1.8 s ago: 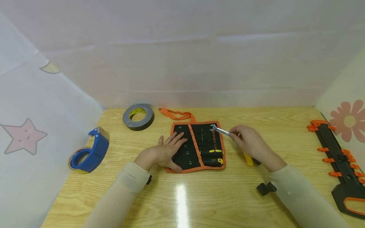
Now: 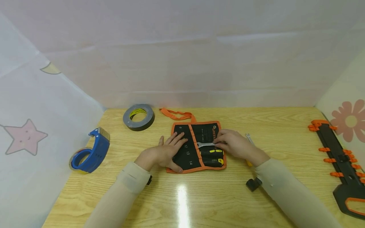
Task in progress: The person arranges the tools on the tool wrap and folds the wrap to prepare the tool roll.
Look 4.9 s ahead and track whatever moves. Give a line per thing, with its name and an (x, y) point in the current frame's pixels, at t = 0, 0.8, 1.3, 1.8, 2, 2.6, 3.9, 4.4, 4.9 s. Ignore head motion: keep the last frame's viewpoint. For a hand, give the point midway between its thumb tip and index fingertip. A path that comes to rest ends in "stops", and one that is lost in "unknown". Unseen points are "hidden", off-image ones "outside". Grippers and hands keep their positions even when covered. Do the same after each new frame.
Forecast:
large silver wrench: (212, 144) (207, 145) (202, 145) (201, 145) (201, 145) (211, 145) (203, 145) stops
right hand: (210, 145) (206, 146) (201, 147) (198, 147) (199, 145) (218, 145) (205, 146) (211, 144) (231, 146)

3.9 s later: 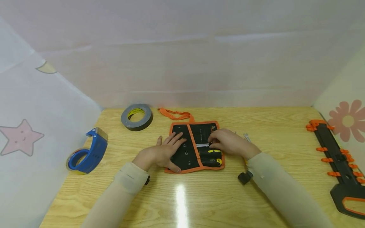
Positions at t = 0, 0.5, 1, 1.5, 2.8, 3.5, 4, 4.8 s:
yellow screwdriver: (247, 159) (247, 159) (247, 159) (247, 159) (243, 147) (232, 142) (223, 137) (214, 138)
right hand: (203, 146) (210, 144) (230, 146) (239, 151) (242, 155) (233, 147) (223, 141) (216, 138)

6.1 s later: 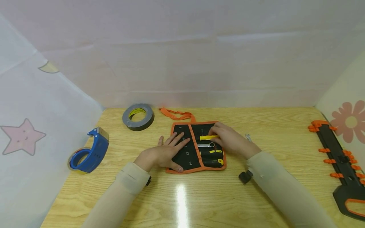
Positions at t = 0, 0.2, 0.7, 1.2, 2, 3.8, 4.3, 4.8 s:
small black screwdriver: (258, 162) (258, 162) (258, 162) (258, 162) (258, 162) (251, 146) (248, 142) (239, 136)
right hand: (205, 139) (204, 138) (201, 138) (201, 139) (229, 139) (249, 153) (245, 148) (235, 139)

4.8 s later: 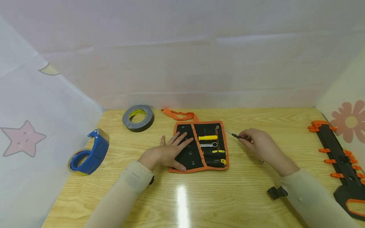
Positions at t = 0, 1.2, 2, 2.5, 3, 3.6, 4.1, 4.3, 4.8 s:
small black screwdriver: (238, 137) (212, 132) (204, 133) (201, 133) (200, 133) (200, 133) (205, 133) stops
right hand: (234, 140) (209, 132) (202, 131) (199, 132) (196, 133) (197, 132) (215, 133) (224, 135) (241, 142)

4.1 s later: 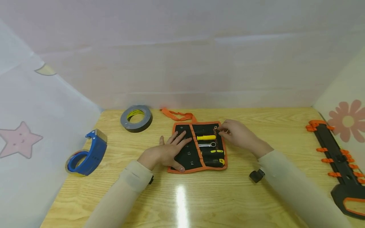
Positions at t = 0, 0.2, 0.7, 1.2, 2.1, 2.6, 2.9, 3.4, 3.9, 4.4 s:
small silver wrench: (247, 137) (247, 137) (247, 137) (253, 148) (253, 146) (252, 144) (247, 139) (228, 131) (216, 129) (208, 129)
right hand: (214, 133) (222, 135) (240, 142) (250, 152) (252, 154) (253, 152) (247, 145) (229, 135) (219, 132) (209, 131)

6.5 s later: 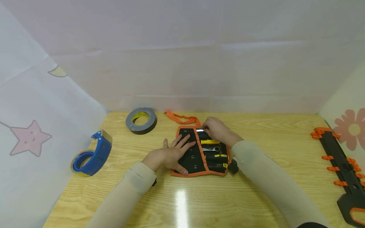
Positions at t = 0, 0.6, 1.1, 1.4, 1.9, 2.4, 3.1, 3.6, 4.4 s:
black and orange tool wrap: (201, 151) (201, 151) (201, 151) (201, 151) (202, 148) (202, 147) (202, 146) (201, 145) (201, 142)
left hand: (188, 157) (186, 159) (183, 167) (178, 173) (178, 162) (179, 155) (178, 151) (179, 151) (184, 152)
right hand: (198, 130) (215, 141) (219, 163) (219, 169) (218, 168) (218, 166) (216, 159) (212, 156) (214, 145)

